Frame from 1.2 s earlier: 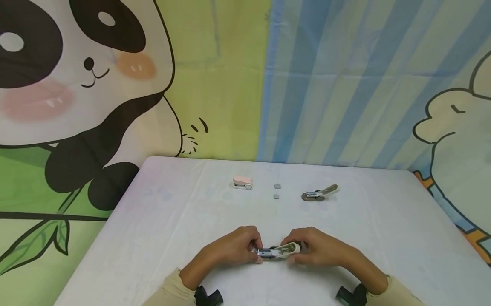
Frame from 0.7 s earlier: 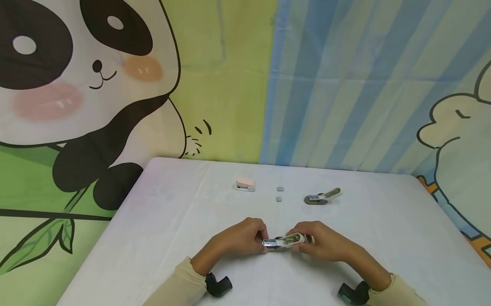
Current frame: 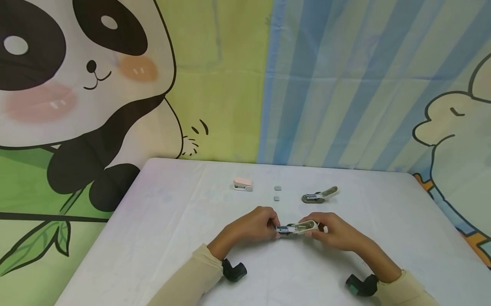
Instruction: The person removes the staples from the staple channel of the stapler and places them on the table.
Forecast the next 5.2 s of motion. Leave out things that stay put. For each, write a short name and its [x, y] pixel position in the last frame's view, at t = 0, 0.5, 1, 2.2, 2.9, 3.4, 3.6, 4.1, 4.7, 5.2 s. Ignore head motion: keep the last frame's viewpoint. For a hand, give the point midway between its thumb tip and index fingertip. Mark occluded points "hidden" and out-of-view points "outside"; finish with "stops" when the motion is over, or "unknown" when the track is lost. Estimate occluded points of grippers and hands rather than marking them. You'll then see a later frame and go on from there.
cream and gray stapler: [295, 229] [312, 218] [322, 209] [317, 207] stops
pink stapler: [242, 184] [242, 184] [242, 184] [242, 184] [242, 184] [242, 184] [242, 184] [243, 183] [243, 193] [249, 209]
left hand: [277, 235] [293, 223] [305, 215] [294, 200] [252, 180] [227, 177] [229, 181] [235, 184] [236, 196] [242, 211]
right hand: [302, 231] [319, 218] [330, 211] [337, 201] [308, 190] [278, 181] [262, 184] [247, 185] [245, 195] [251, 210]

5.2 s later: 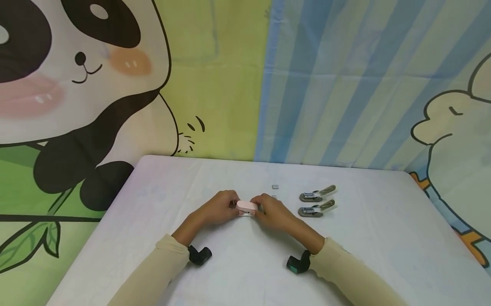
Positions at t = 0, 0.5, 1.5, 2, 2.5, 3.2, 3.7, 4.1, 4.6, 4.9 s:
pink stapler: [246, 208] [255, 222] [263, 244] [262, 244] [260, 244] [259, 243] [262, 244] [266, 245] [270, 245] [271, 245]
left hand: [239, 210] [246, 227] [255, 249] stops
right hand: [249, 209] [257, 225] [266, 248] [256, 248] [252, 246] [253, 246] [259, 244] [269, 244] [284, 245] [285, 244]

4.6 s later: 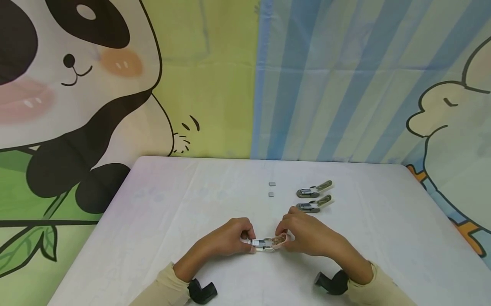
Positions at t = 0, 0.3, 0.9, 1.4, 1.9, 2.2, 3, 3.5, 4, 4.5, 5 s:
pink stapler: [267, 243] [268, 242] [261, 244] [258, 245] [257, 245] [256, 245] [260, 244] [269, 241] stops
small strip of staples: [259, 242] [259, 242] [259, 242] [259, 242] [254, 241] [254, 242] [260, 236] [268, 211] [270, 204] stops
right hand: [281, 242] [282, 241] [261, 242] [261, 247] [254, 243] [253, 243] [258, 236] [269, 212] [271, 205] stops

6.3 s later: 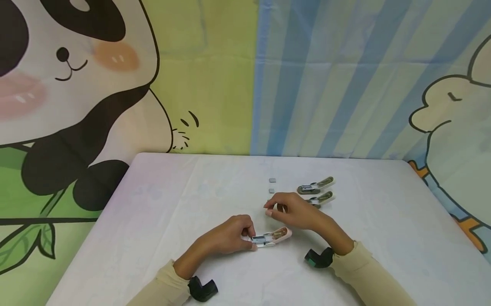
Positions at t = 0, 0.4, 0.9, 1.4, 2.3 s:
pink stapler: [269, 238] [266, 241] [270, 239] [278, 236] [316, 226]
left hand: [252, 245] [253, 246] [253, 246] [261, 242] [296, 231]
right hand: [265, 213] [271, 225] [284, 236] [291, 232] [328, 222]

